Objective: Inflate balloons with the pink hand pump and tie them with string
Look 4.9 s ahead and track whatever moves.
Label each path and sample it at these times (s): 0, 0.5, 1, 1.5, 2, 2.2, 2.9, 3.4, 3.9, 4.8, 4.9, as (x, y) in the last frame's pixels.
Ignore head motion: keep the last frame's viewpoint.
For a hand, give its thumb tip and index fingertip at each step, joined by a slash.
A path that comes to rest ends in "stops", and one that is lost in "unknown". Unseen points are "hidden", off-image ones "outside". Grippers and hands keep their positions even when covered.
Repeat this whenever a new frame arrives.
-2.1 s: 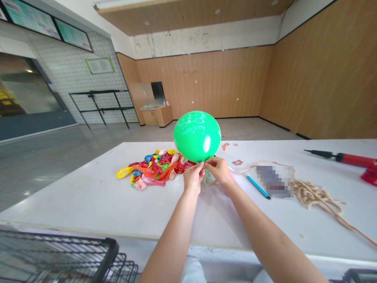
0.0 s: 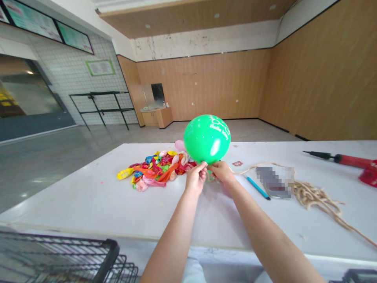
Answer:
green Hello Kitty balloon: (207, 139) (193, 128) (201, 131) (197, 137) (205, 139) (213, 138) (202, 141) (203, 142) (212, 128) (192, 129) (194, 131)
beige string: (209, 177) (209, 179) (208, 180) (209, 179) (208, 176) (209, 177) (206, 166) (210, 177) (209, 178) (209, 181) (208, 182)
right hand: (207, 168)/(210, 172) (202, 166)/(203, 167) (206, 167)/(202, 168) (207, 164)/(209, 168) (205, 167)/(206, 170) (206, 164)/(208, 169) (205, 159)/(206, 165) (203, 167)/(205, 172) (205, 168)/(205, 167) (205, 165)/(205, 168) (203, 168)/(204, 170)

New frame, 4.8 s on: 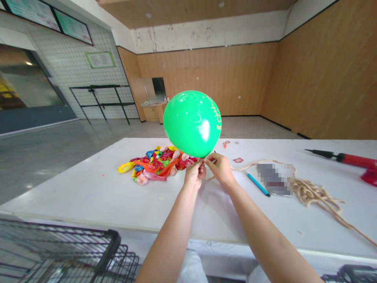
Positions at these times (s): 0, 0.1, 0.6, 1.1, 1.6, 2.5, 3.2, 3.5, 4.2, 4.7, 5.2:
green Hello Kitty balloon: (193, 123) (195, 126) (203, 130) (199, 135) (202, 136) (202, 136) (200, 136) (203, 136) (202, 134) (197, 133) (205, 135)
beige string: (209, 177) (208, 178) (207, 168) (204, 159) (206, 165) (213, 161) (214, 160) (215, 158) (211, 160) (215, 160) (213, 162)
left hand: (203, 159)/(201, 161) (204, 159)/(201, 162) (203, 159)/(201, 161) (203, 159)/(203, 159) (207, 162)/(207, 163) (207, 161)/(205, 160) (212, 160)/(208, 161) (213, 162)/(209, 160) (206, 157)/(205, 165) (213, 161)/(211, 161) (209, 163)/(211, 162)
right hand: (205, 160)/(206, 164) (203, 163)/(204, 166) (203, 164)/(203, 168) (207, 159)/(206, 158) (207, 160)/(207, 161) (209, 160)/(208, 161) (211, 158)/(211, 161) (212, 156)/(213, 161) (208, 160)/(211, 164) (212, 160)/(214, 164) (212, 162)/(213, 161)

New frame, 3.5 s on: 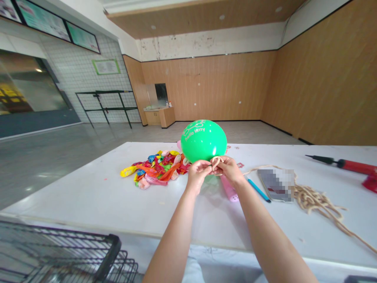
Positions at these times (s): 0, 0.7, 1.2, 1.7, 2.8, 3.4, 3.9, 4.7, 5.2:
left hand: (213, 167)/(210, 165) (207, 162)/(206, 170) (213, 166)/(212, 166) (210, 168)/(212, 167) (211, 165)/(211, 165) (206, 163)/(205, 160) (207, 165)/(208, 164) (203, 164)/(203, 165) (202, 164)/(202, 165)

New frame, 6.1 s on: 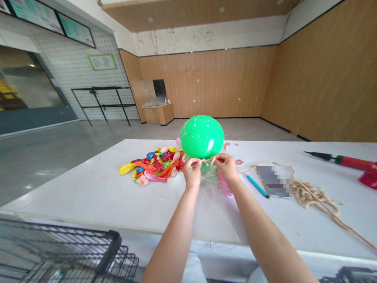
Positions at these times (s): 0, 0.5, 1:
beige string: (211, 162) (210, 162) (222, 168)
left hand: (201, 161)/(201, 162) (213, 162)/(210, 163) (208, 162)/(207, 165)
right hand: (213, 160)/(212, 161) (212, 163)/(209, 162) (232, 154)/(229, 154)

